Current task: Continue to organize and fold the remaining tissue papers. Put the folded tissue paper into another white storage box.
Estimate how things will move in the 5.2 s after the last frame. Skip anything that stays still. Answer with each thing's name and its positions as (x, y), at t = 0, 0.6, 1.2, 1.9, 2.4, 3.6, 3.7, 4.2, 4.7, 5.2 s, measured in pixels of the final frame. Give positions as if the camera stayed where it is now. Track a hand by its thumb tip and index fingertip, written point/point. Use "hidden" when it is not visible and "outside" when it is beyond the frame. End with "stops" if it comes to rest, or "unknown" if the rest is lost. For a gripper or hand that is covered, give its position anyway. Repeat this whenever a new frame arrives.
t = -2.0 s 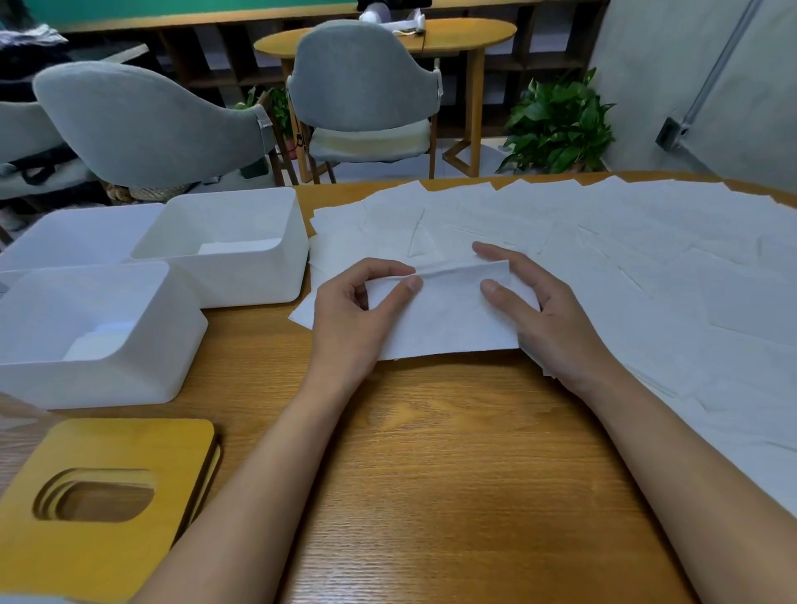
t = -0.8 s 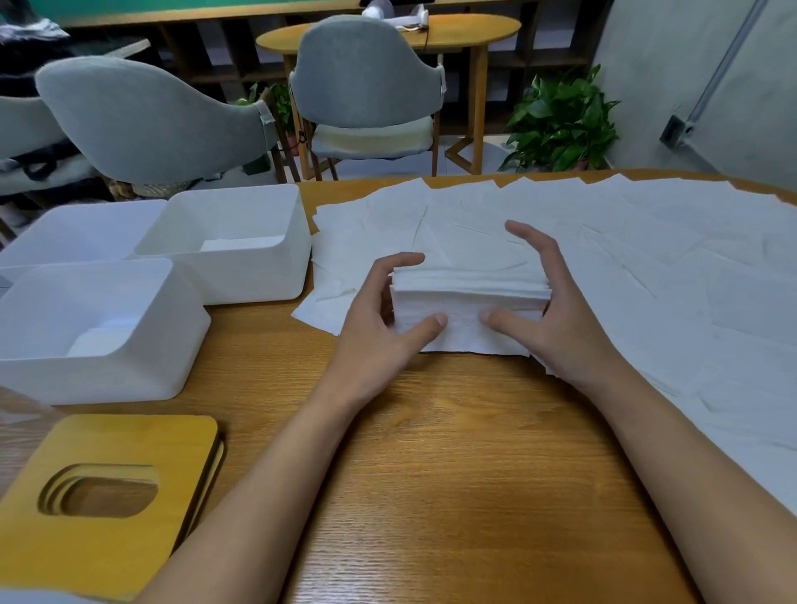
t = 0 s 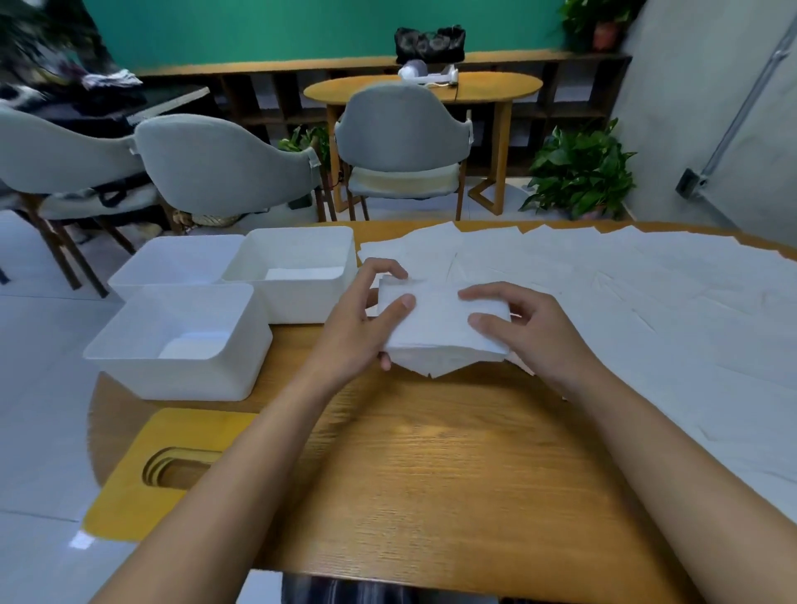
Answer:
stack of folded white tissues: (443, 318) (292, 236) (295, 257) (300, 263) stops
bunch of white tissues: hidden hidden hidden hidden (445, 322) (473, 309) (479, 312) (473, 338) (497, 317) (503, 304)
left hand: (413, 292)/(403, 267) (262, 232)/(261, 220) (271, 257)/(270, 239) (345, 251)/(354, 239) (443, 331)/(430, 286) (461, 301)/(466, 311) (473, 306)/(472, 292) (460, 313)/(450, 281) (433, 319)/(405, 294) (407, 298)/(408, 297)
right hand: (473, 313)/(461, 296) (332, 243)/(336, 220) (316, 259)/(323, 239) (390, 279)/(388, 248) (463, 347)/(466, 301) (477, 320)/(485, 295) (491, 312)/(492, 308) (489, 336)/(487, 315) (517, 316)/(505, 306) (516, 312)/(509, 295)

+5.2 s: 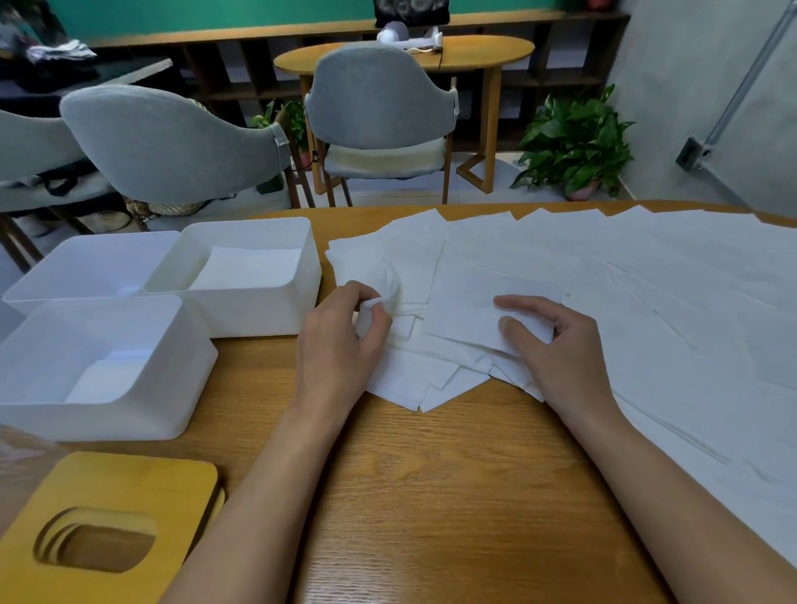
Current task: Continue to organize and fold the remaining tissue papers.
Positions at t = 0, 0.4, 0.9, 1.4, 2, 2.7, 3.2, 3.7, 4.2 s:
bunch of white tissues: (489, 309) (473, 290) (479, 312) (464, 352) (455, 356) (489, 320) (497, 316) (500, 309) (470, 311)
white tissue sheet: (377, 303) (458, 336) (448, 345) (449, 358) hidden hidden hidden hidden hidden
white tissue sheet: hidden hidden hidden hidden hidden (393, 327) (395, 328) (442, 320) (474, 348)
left hand: (374, 304)/(375, 302) (446, 314)/(451, 306) (431, 316)/(432, 286) (442, 329)/(443, 323) (438, 329)/(435, 310) (398, 319)/(400, 300) (403, 328)/(398, 316) (430, 319)/(429, 321) (459, 318)/(468, 314)
right hand: (505, 318)/(496, 298) (469, 332)/(464, 311) (477, 334)/(469, 329) (466, 345)/(460, 326) (474, 332)/(484, 273) (511, 320)/(493, 305) (522, 316)/(504, 301) (498, 320)/(490, 299) (475, 323)/(466, 322)

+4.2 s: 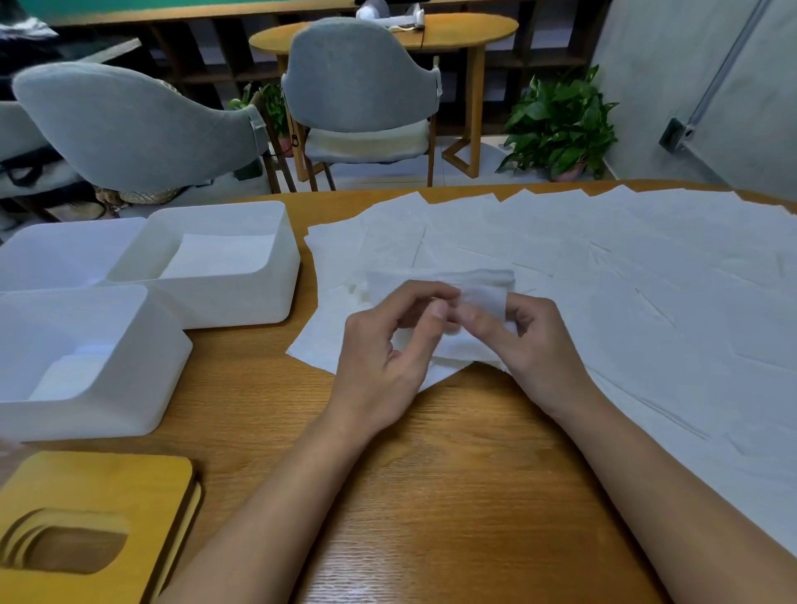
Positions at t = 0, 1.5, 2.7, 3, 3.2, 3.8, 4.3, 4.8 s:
bunch of white tissues: (451, 293) (451, 315) (487, 288) (476, 283) (453, 277) (447, 324) (442, 324) (499, 279)
white tissue sheet: hidden (390, 245) (402, 266) (422, 290) (469, 312) (438, 331) hidden hidden
left hand: (439, 301)/(449, 296) (421, 302)/(407, 261) (392, 303)/(398, 280) (423, 298)/(429, 279) (448, 307)/(458, 275) (428, 302)/(428, 283) (419, 292)/(408, 259) (413, 334)/(402, 294)
right hand: (456, 305)/(447, 304) (471, 316)/(450, 300) (506, 297)/(487, 276) (459, 317)/(462, 275) (449, 319)/(446, 293) (457, 322)/(449, 292) (461, 316)/(482, 238) (519, 289)/(500, 267)

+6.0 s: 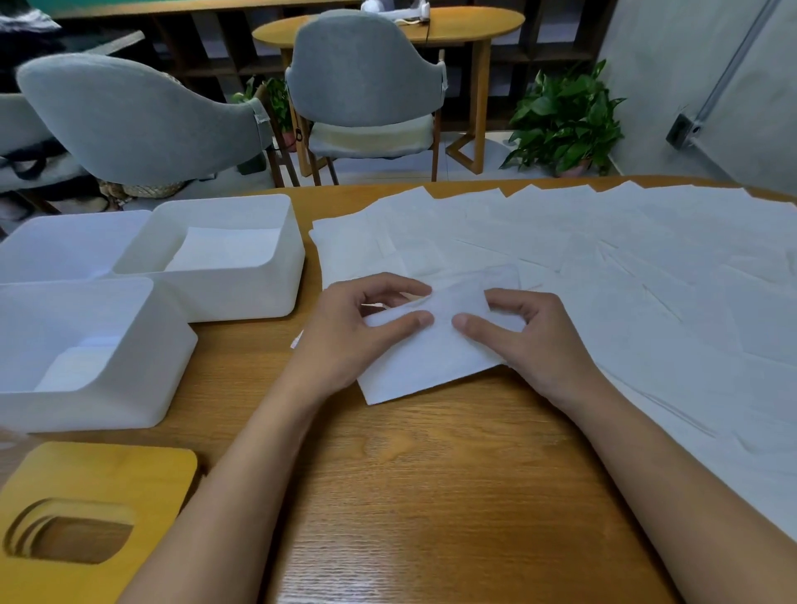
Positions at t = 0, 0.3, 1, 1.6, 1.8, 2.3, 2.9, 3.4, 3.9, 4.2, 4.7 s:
bunch of white tissues: (473, 289) (439, 333) (441, 323) (492, 279) (491, 279) (486, 283) (456, 280) (464, 300) (443, 327) (449, 320) (485, 285)
white tissue sheet: hidden hidden hidden (421, 347) (421, 347) (416, 353) (447, 321) (431, 312) hidden hidden hidden
left hand: (426, 312)/(427, 293) (425, 303)/(418, 276) (419, 296)/(409, 269) (446, 363)/(432, 326) (448, 361)/(438, 338) (432, 356)/(430, 361) (414, 301)/(413, 306) (411, 289)/(403, 264) (425, 299)/(425, 281) (425, 294)/(417, 266) (449, 342)/(429, 299)
right hand: (455, 312)/(452, 302) (442, 329)/(443, 286) (466, 326)/(455, 290) (510, 288)/(496, 272) (509, 288)/(493, 271) (506, 291)/(488, 274) (454, 337)/(447, 308) (475, 296)/(478, 283) (455, 321)/(468, 244) (466, 308)/(492, 260) (502, 291)/(485, 275)

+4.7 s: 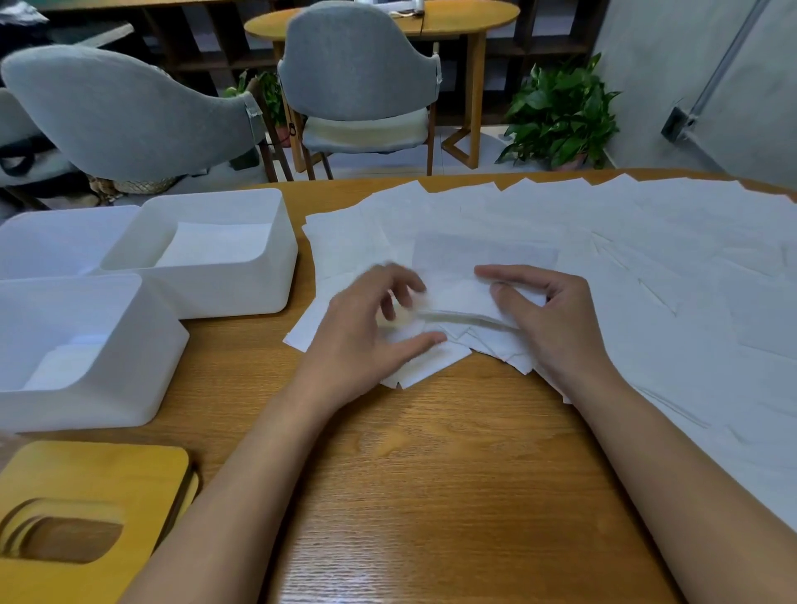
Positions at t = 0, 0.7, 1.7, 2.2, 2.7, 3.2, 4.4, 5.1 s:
bunch of white tissues: (479, 279) (453, 276) (495, 321) (440, 322) (449, 311) (468, 296) (465, 281) (440, 321)
white tissue sheet: (423, 359) (416, 322) (436, 321) hidden hidden hidden hidden hidden
white tissue sheet: hidden hidden hidden hidden (296, 332) (375, 314) (435, 325) (436, 327)
left hand: (443, 336)/(423, 293) (430, 313)/(432, 317) (413, 300)/(425, 292) (414, 300)/(414, 270) (419, 301)/(410, 262) (384, 322)/(391, 279) (417, 300)/(418, 273) (427, 292)/(416, 262)
right hand: (496, 284)/(479, 269) (475, 319)/(448, 292) (479, 279)/(480, 277) (456, 308)/(465, 238) (470, 297)/(485, 224) (495, 290)/(463, 283) (462, 305)/(454, 304) (449, 302)/(469, 223)

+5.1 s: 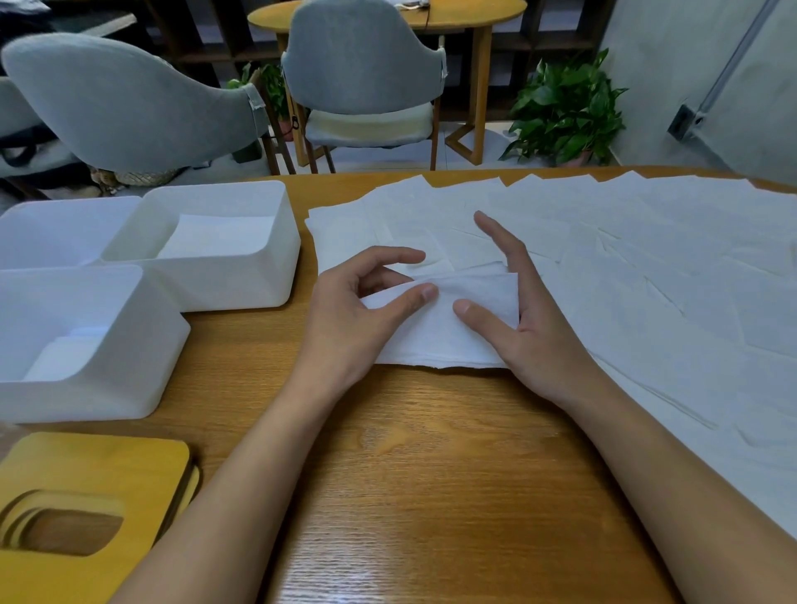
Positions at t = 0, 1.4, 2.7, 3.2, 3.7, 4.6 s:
bunch of white tissues: (445, 318) (448, 305) (458, 283) (461, 280) (441, 321) (448, 307)
white tissue sheet: hidden hidden (449, 305) (436, 337) (433, 329) hidden
left hand: (432, 287)/(421, 257) (415, 286)/(409, 253) (429, 288)/(440, 280) (424, 310)/(417, 310) (428, 297)/(417, 266) (419, 285)/(413, 256)
right hand: (454, 298)/(476, 218) (479, 298)/(462, 274) (448, 313)/(451, 299) (465, 291)/(468, 319) (456, 307)/(446, 275) (475, 287)/(484, 232)

